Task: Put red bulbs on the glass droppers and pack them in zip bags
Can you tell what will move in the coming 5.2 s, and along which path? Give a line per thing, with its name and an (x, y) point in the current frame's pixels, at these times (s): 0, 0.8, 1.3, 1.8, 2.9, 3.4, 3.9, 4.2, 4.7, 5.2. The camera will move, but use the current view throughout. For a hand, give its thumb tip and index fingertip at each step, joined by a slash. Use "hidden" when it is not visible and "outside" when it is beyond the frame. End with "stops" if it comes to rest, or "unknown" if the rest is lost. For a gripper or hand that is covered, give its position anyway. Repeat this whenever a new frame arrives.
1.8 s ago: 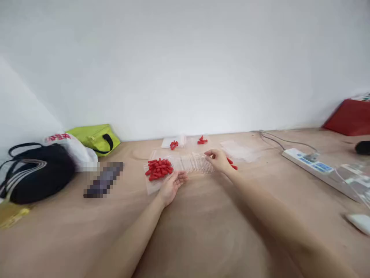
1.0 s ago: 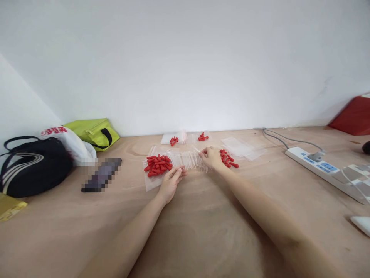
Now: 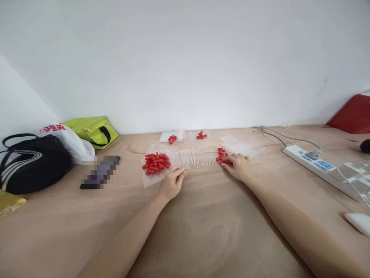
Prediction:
glass dropper tube: (185, 169) (193, 170) (194, 173) (194, 175) (195, 174) (196, 178) (197, 179) (196, 174) (197, 175) (202, 173)
red rubber bulb: (226, 161) (202, 171) (203, 174) (204, 176) (205, 174) (207, 177) (207, 179) (207, 170) (208, 172) (207, 158)
left hand: (186, 172)/(190, 168) (192, 173)/(196, 169) (193, 176)/(198, 172) (191, 178)/(199, 175) (191, 177)/(196, 173) (193, 179)/(195, 179) (194, 180)/(197, 180) (193, 176)/(197, 175) (193, 177)/(197, 177) (197, 180)/(200, 174)
right hand: (223, 163)/(223, 162) (205, 175)/(198, 171) (202, 176)/(196, 172) (202, 177)/(198, 177) (202, 178)/(200, 176) (202, 181)/(202, 179) (201, 182)/(200, 182) (202, 175)/(200, 173) (203, 179)/(201, 171) (205, 164)/(202, 161)

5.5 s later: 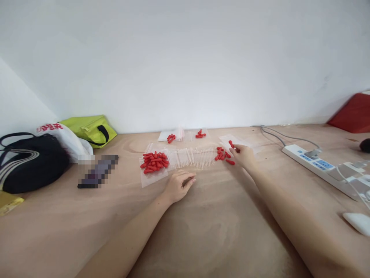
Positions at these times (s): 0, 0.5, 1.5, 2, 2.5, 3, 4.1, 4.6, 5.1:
red rubber bulb: (232, 144) (227, 151) stops
glass dropper tube: hidden hidden (192, 153) (193, 161) (195, 172) (195, 172) (195, 177) (196, 179) (197, 170)
red rubber bulb: (230, 161) (230, 161) (212, 168) (211, 167) (205, 171) (205, 172) (206, 178) (204, 178) (208, 163)
left hand: (195, 180)/(197, 177) (195, 181)/(198, 180) (190, 153)/(187, 155) unknown
right hand: (230, 149)/(228, 149) (230, 153)/(231, 154) (208, 171)/(208, 170) (208, 169)/(209, 169) (204, 173)/(200, 171) (202, 175)/(200, 174) (201, 182)/(200, 181) (200, 181)/(200, 181) (204, 171)/(205, 165)

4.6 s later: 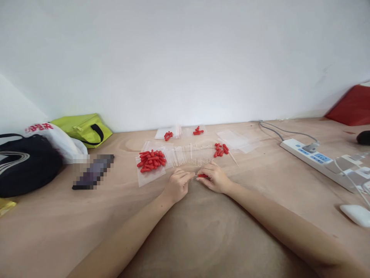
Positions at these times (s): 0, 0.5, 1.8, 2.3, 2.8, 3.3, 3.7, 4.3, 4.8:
glass dropper tube: (193, 177) (194, 168) (230, 155) (231, 156) stops
red rubber bulb: (202, 176) (205, 161) (224, 147) stops
glass dropper tube: hidden hidden hidden (190, 152) (191, 149) (195, 164) (189, 170) (190, 172) (192, 176)
red rubber bulb: hidden (220, 153) (220, 153) (209, 162) (207, 167) (212, 158) (200, 170) (200, 172) (201, 176)
left hand: (190, 177)/(198, 176) (188, 174)/(190, 174) (190, 175)/(191, 175) (190, 152)/(187, 152) (191, 148)/(187, 147) (190, 164)/(191, 164) (182, 173)/(188, 171) (185, 175)/(190, 173) (183, 176)/(192, 177)
right hand: (197, 179)/(198, 178) (202, 168)/(203, 162) (226, 151)/(228, 153) (215, 162)/(214, 163) (207, 171)/(205, 169) (212, 161)/(209, 159) (202, 172)/(194, 169) (200, 175)/(194, 172) (200, 178)/(196, 179)

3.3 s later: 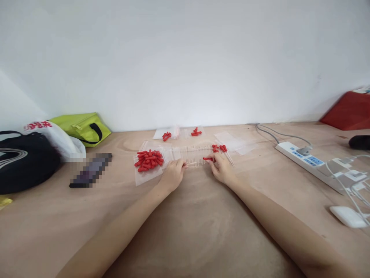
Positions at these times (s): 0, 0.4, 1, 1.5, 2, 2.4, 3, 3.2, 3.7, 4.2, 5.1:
glass dropper tube: (191, 164) (186, 171) (186, 173) (188, 176) (189, 177) (189, 179) (189, 180) (189, 180) (190, 179) (190, 179) (228, 155)
red rubber bulb: (208, 159) (196, 170) (196, 173) (197, 176) (198, 177) (198, 179) (198, 180) (198, 180) (198, 177) (197, 179) (223, 145)
left hand: (187, 164)/(188, 165) (179, 174)/(184, 171) (182, 176)/(186, 173) (180, 177)/(188, 178) (182, 177)/(188, 179) (183, 178)/(188, 181) (187, 180)/(189, 183) (187, 180)/(189, 182) (187, 179)/(189, 181) (187, 178)/(189, 181) (184, 174)/(184, 169)
right hand: (208, 162)/(205, 160) (198, 172)/(191, 170) (196, 176)/(191, 173) (196, 179)/(192, 179) (195, 180)/(193, 180) (194, 182)/(193, 181) (193, 185)/(195, 184) (193, 185)/(196, 184) (193, 183)/(199, 183) (195, 184)/(193, 184) (219, 149)/(224, 145)

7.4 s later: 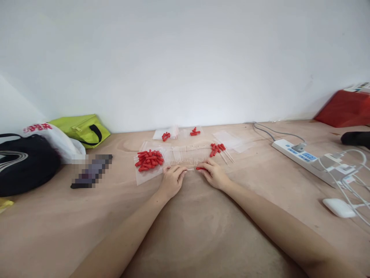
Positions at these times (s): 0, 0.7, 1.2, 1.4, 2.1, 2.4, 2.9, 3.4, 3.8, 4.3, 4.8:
red rubber bulb: (200, 168) (199, 172) (199, 175) (200, 174) (200, 172) (200, 175) (199, 174) (203, 161) (220, 143) hidden hidden
glass dropper tube: (190, 169) (191, 172) (192, 174) (193, 174) (192, 172) (191, 174) (190, 174) (192, 167) (227, 153) hidden hidden
right hand: (201, 170)/(196, 169) (198, 174)/(194, 173) (197, 177)/(195, 177) (197, 178)/(196, 177) (197, 175)/(196, 172) (196, 177)/(196, 175) (195, 177)/(195, 176) (198, 162)/(200, 158) (222, 146)/(223, 139) (218, 152)/(213, 153) (216, 151)/(215, 154)

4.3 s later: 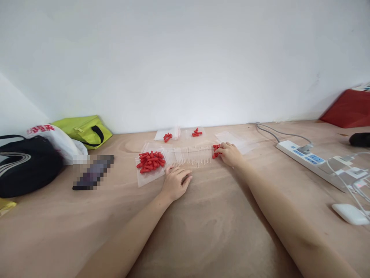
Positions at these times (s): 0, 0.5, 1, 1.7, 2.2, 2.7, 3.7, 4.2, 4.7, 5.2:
red rubber bulb: (215, 155) (215, 154) (212, 152) (202, 167) (204, 165) (202, 169) (201, 173) (200, 174) (201, 175) (206, 164)
glass dropper tube: hidden hidden (174, 157) (178, 153) (189, 166) (192, 169) (192, 174) (193, 174) (193, 175) (194, 168)
left hand: (190, 177)/(192, 174) (189, 176)/(190, 174) (176, 159)/(174, 158) (178, 152)/(174, 154) (184, 169)/(187, 169) (188, 170)/(191, 170) (188, 173)/(191, 175) (189, 174)/(192, 176) (191, 175)/(193, 177) (189, 173)/(189, 174)
right hand: (220, 153)/(216, 154) (219, 153)/(217, 155) (215, 153)/(214, 153) (204, 169)/(202, 167) (204, 168)/(201, 166) (202, 171)/(198, 169) (201, 175)/(197, 175) (199, 176)/(197, 176) (198, 177)/(197, 176) (201, 168)/(202, 161)

